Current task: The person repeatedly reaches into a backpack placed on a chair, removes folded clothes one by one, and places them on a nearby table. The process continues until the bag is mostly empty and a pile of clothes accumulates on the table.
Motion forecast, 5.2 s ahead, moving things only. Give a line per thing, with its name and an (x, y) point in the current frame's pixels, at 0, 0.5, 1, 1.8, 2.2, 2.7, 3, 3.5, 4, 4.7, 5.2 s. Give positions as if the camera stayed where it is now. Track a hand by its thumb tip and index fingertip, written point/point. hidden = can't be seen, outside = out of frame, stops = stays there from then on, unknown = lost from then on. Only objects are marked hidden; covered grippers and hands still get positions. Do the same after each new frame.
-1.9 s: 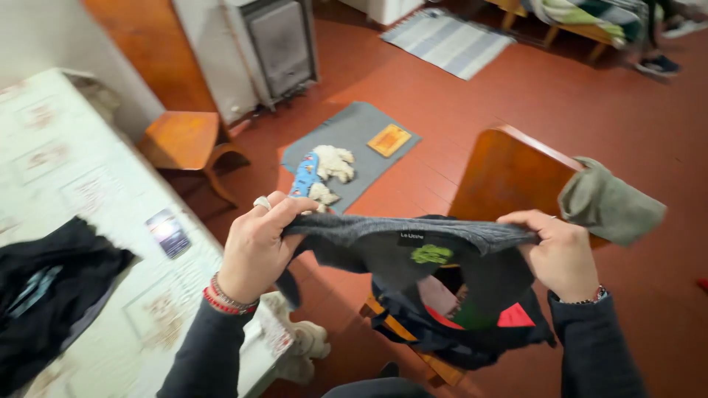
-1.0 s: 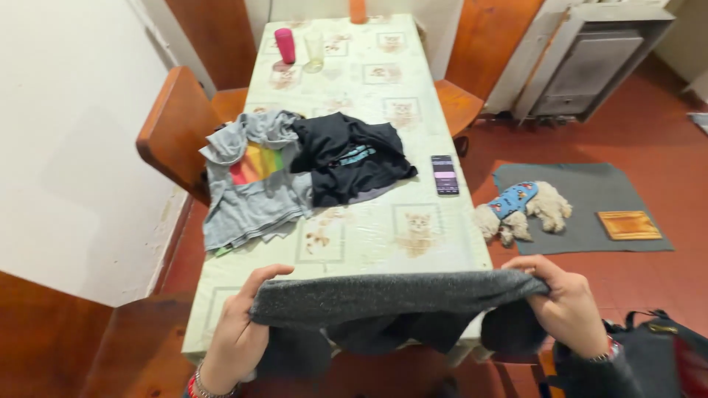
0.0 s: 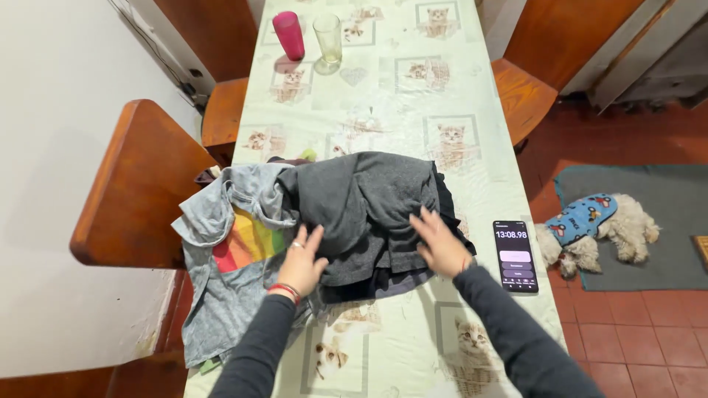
left hand: (324, 259)/(317, 225) (343, 292)/(337, 240) (332, 309)/(333, 259) (373, 378)/(388, 337) outside outside outside outside outside outside outside
right hand: (420, 247)/(412, 217) outside outside outside outside outside outside outside outside outside outside

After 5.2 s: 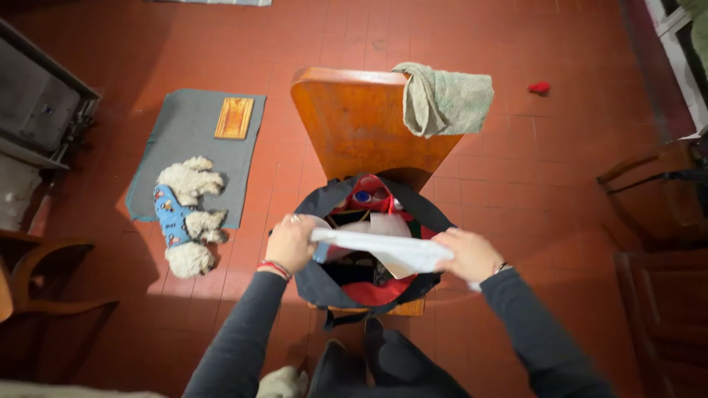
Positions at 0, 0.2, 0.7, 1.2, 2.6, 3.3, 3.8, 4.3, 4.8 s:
white T-shirt with colorful print: (385, 250) (383, 241) (349, 283) outside hidden outside outside outside hidden
left hand: (313, 241)/(316, 229) (297, 233)/(293, 222) (177, 327)/(171, 312) outside unknown
right hand: (435, 263)/(437, 245) (474, 230)/(468, 219) (462, 187)/(465, 180) (309, 305)/(289, 290) unknown

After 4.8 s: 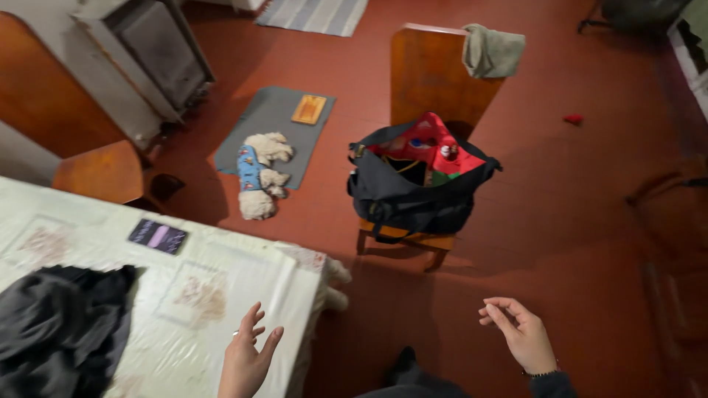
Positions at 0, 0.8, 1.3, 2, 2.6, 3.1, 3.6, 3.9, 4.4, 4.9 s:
black T-shirt with yellow collar: (407, 170) (407, 170) (407, 170) (398, 182) (400, 171) (428, 111) (442, 73) (418, 53) (308, 154) (146, 386)
left hand: (280, 330)/(256, 304) (372, 225)/(363, 215) (393, 171)/(391, 168) (391, 174)/(387, 171) (397, 163)/(403, 161) (411, 117)/(403, 109) (389, 63)/(389, 50) (363, 45)/(360, 36) (188, 174)/(177, 167) outside
right hand: (493, 308)/(486, 303) (500, 246)/(496, 245) (455, 188)/(456, 188) (416, 173)/(419, 162) (413, 174)/(411, 171) (460, 120)/(466, 115) (495, 88)/(505, 77) (497, 37)/(506, 23) (351, 75)/(366, 58) (261, 233)/(246, 227)

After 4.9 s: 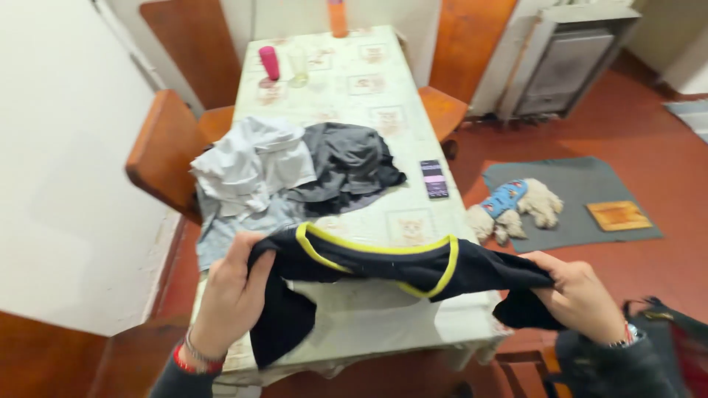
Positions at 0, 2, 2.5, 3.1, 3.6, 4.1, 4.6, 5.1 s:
black T-shirt with yellow collar: (382, 269) (266, 176) stops
left hand: (267, 252)/(263, 239) (251, 215)/(248, 195) unknown

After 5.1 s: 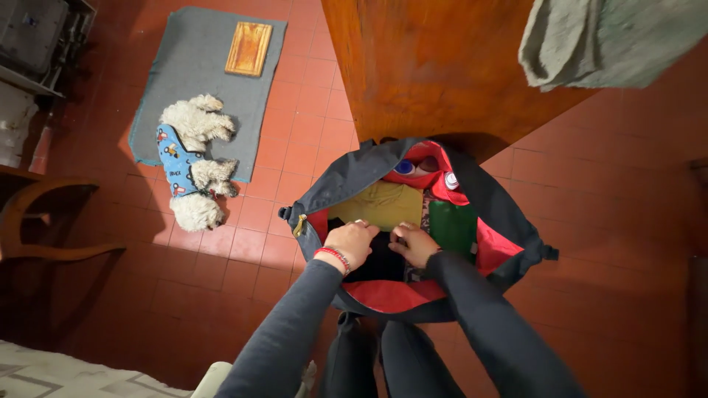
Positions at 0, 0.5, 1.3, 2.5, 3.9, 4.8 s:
black T-shirt with cartoon print: (376, 260) (416, 236) (452, 374) outside outside outside
left hand: (370, 249)/(371, 237) (352, 237)/(351, 225) outside unknown
right hand: (392, 246)/(395, 240) (504, 210)/(507, 207) outside unknown

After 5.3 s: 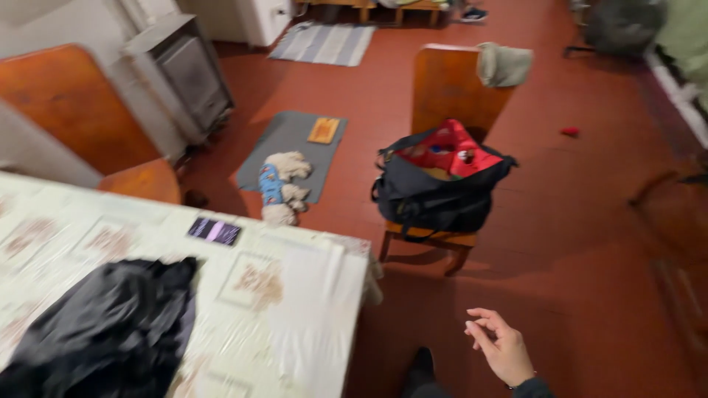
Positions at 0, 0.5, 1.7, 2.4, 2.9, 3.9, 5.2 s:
lime green T-shirt: (436, 174) (436, 174) (436, 174) (436, 174) (406, 166) (465, 79) (383, 75)
right hand: (472, 327)/(471, 313) (542, 270)/(540, 262) (482, 178)/(484, 177) (429, 179)/(432, 175) (419, 180)/(420, 177) (499, 92)/(502, 95) (414, 44)/(415, 46)

